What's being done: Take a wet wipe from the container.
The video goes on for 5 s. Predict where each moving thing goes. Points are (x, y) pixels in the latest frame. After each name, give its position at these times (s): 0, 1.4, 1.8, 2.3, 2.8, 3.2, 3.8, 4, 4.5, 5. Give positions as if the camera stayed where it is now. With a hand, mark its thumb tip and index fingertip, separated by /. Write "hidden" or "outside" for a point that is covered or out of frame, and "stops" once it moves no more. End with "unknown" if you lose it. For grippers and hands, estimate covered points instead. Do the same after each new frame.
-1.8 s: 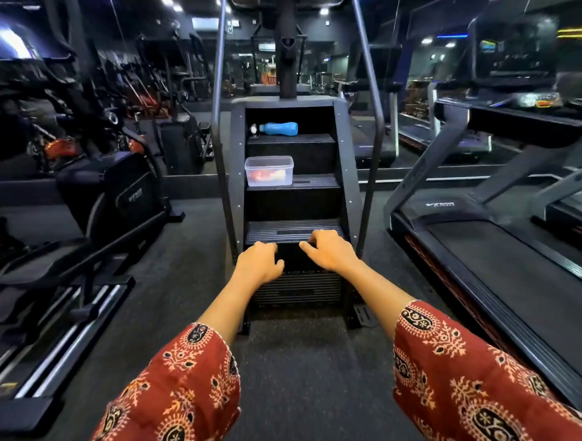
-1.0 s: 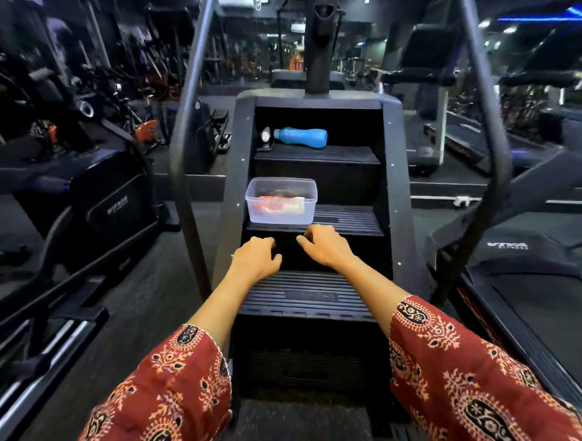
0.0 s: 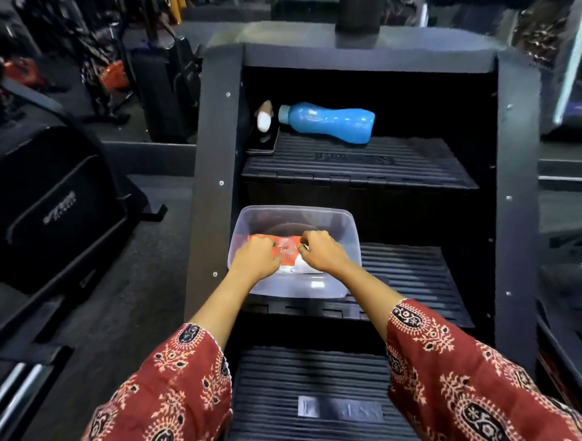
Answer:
white wet wipe: hidden hidden hidden hidden (295, 236) (308, 232) (309, 238) (320, 246) (314, 254) (326, 249)
left hand: (273, 251)/(272, 244) (272, 249)/(269, 252) (274, 248)/(274, 252) (270, 249)/(272, 251) (295, 251)/(282, 244) (297, 222)/(299, 221) (287, 211)/(291, 214) (302, 212)/(306, 227) (312, 248)/(301, 228) (309, 243)/(307, 243)
right hand: (304, 246)/(307, 250) (297, 247)/(293, 249) (289, 248)/(288, 250) (292, 236)/(292, 239) (302, 225)/(299, 224) (305, 210)/(309, 211) (318, 217)/(321, 225) (324, 214)/(322, 223) (315, 259)/(314, 234) (327, 244)/(332, 241)

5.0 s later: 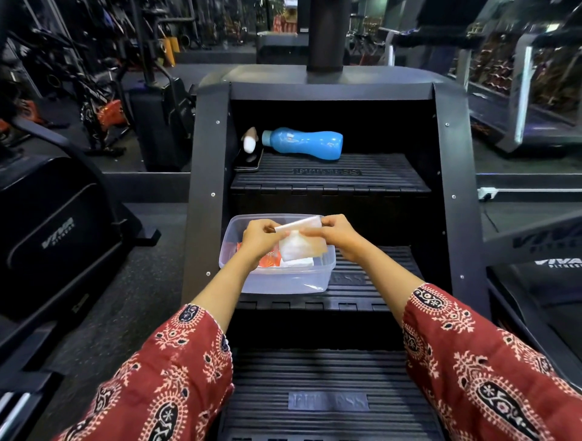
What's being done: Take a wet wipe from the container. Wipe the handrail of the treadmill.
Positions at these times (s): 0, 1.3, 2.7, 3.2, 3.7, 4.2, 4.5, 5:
white wet wipe: (300, 239) (320, 230) hidden hidden outside outside outside outside
left hand: (286, 235)/(284, 234) (290, 246)/(288, 237) unknown
right hand: (301, 235)/(306, 233) (327, 236)/(325, 230) unknown

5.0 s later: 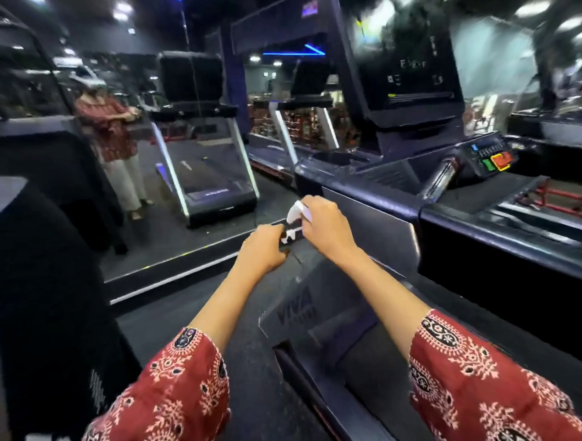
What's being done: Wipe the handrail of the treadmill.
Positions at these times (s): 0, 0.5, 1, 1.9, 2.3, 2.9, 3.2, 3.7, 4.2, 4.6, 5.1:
white wet wipe: (298, 213) (322, 189) (312, 174) (318, 171) (325, 174) (350, 180) (366, 191) (383, 219) (372, 195) (370, 189) (331, 182)
left hand: (284, 247)/(280, 240) (292, 179)/(295, 163) (301, 169)/(309, 161) (294, 166)/(308, 159) (302, 171)/(313, 162) (325, 189)/(333, 172) (327, 196)/(331, 174) (340, 214)/(342, 190) (340, 194)/(342, 179) (318, 184)/(319, 169) (313, 187)/(318, 171)
right hand: (311, 219)/(303, 215) (325, 203)/(332, 187) (309, 172)/(320, 165) (309, 165)/(328, 162) (317, 174)/(334, 171) (343, 176)/(357, 173) (353, 189)/(373, 180) (368, 219)/(391, 204) (367, 191)/(383, 184) (361, 186)/(379, 182) (326, 185)/(340, 174)

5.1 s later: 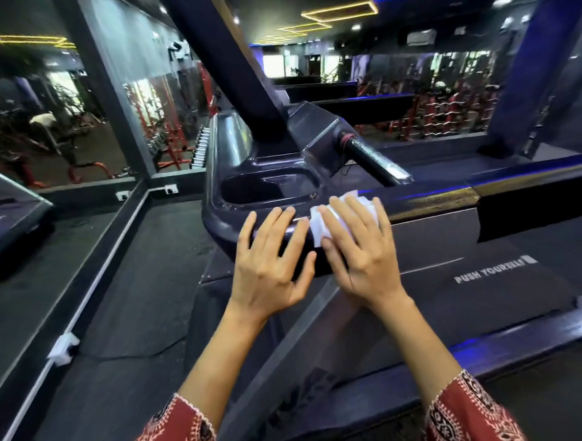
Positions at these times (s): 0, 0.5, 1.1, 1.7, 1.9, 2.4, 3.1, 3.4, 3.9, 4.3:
white wet wipe: (338, 218) (454, 189) (512, 198) (469, 227) (408, 247) (418, 249) (401, 257) (431, 241) (517, 206) (531, 206)
left hand: (310, 245)/(302, 216) (384, 222)/(377, 200) (450, 233)/(451, 200) (397, 273)/(397, 241) (385, 274)/(380, 241) (343, 277)/(335, 245) (349, 282)/(344, 250) (379, 277)/(377, 242) (440, 247)/(440, 215) (463, 235)/(466, 203)
right hand: (339, 226)/(338, 201) (448, 189)/(447, 175) (498, 213)/(505, 188) (458, 244)/(463, 218) (409, 270)/(404, 242) (408, 262)/(418, 233) (385, 279)/(392, 250) (416, 269)/(434, 238) (507, 222)/(518, 193) (519, 218)/(527, 195)

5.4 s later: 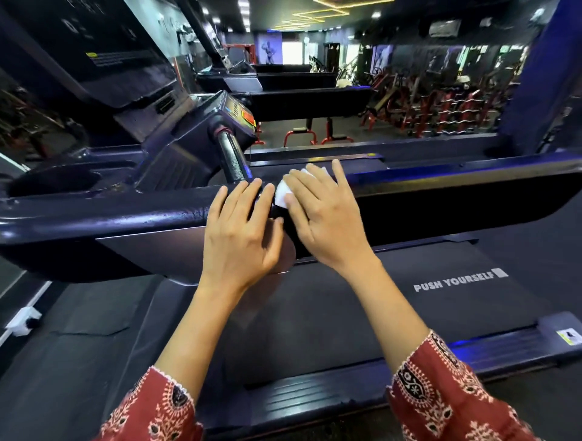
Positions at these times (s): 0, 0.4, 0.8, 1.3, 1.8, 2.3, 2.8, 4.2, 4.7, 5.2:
white wet wipe: (296, 186) (333, 183) (408, 175) (484, 164) (490, 169) (569, 152) (566, 168) (558, 190) (538, 200) (561, 183)
left hand: (274, 212)/(263, 184) (299, 208)/(289, 185) (359, 198)/(348, 177) (418, 190)/(404, 171) (464, 185)/(449, 165) (512, 182)/(497, 158) (517, 182)/(504, 157) (490, 204)/(508, 171) (472, 209)/(487, 178) (452, 216)/(464, 185)
right hand: (302, 186)/(303, 176) (346, 184)/(345, 172) (424, 179)/(422, 163) (483, 167)/(474, 159) (515, 168)/(499, 158) outside/(559, 151) (569, 173)/(558, 156) (537, 207)/(573, 187) (525, 210)/(556, 183) (533, 193)/(561, 170)

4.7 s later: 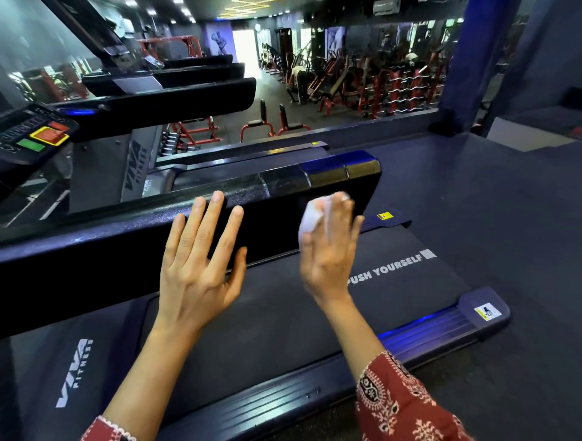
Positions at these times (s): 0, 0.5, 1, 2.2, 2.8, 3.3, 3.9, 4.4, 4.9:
white wet wipe: (318, 216) (329, 196) (224, 227) (97, 224) (303, 170) (235, 192) (166, 238) (30, 295) outside
left hand: (235, 239)/(229, 202) (212, 250)/(200, 215) (172, 260)/(158, 225) (55, 263)/(36, 230) (174, 231)/(164, 203) (198, 244)/(185, 210) (93, 316)/(54, 285) outside outside
right hand: (312, 228)/(329, 195) (300, 212)/(330, 179) (217, 250)/(228, 213) (85, 235)/(114, 203) (294, 177)/(299, 163) (238, 207)/(235, 179) (130, 270)/(131, 231) (63, 312)/outside outside

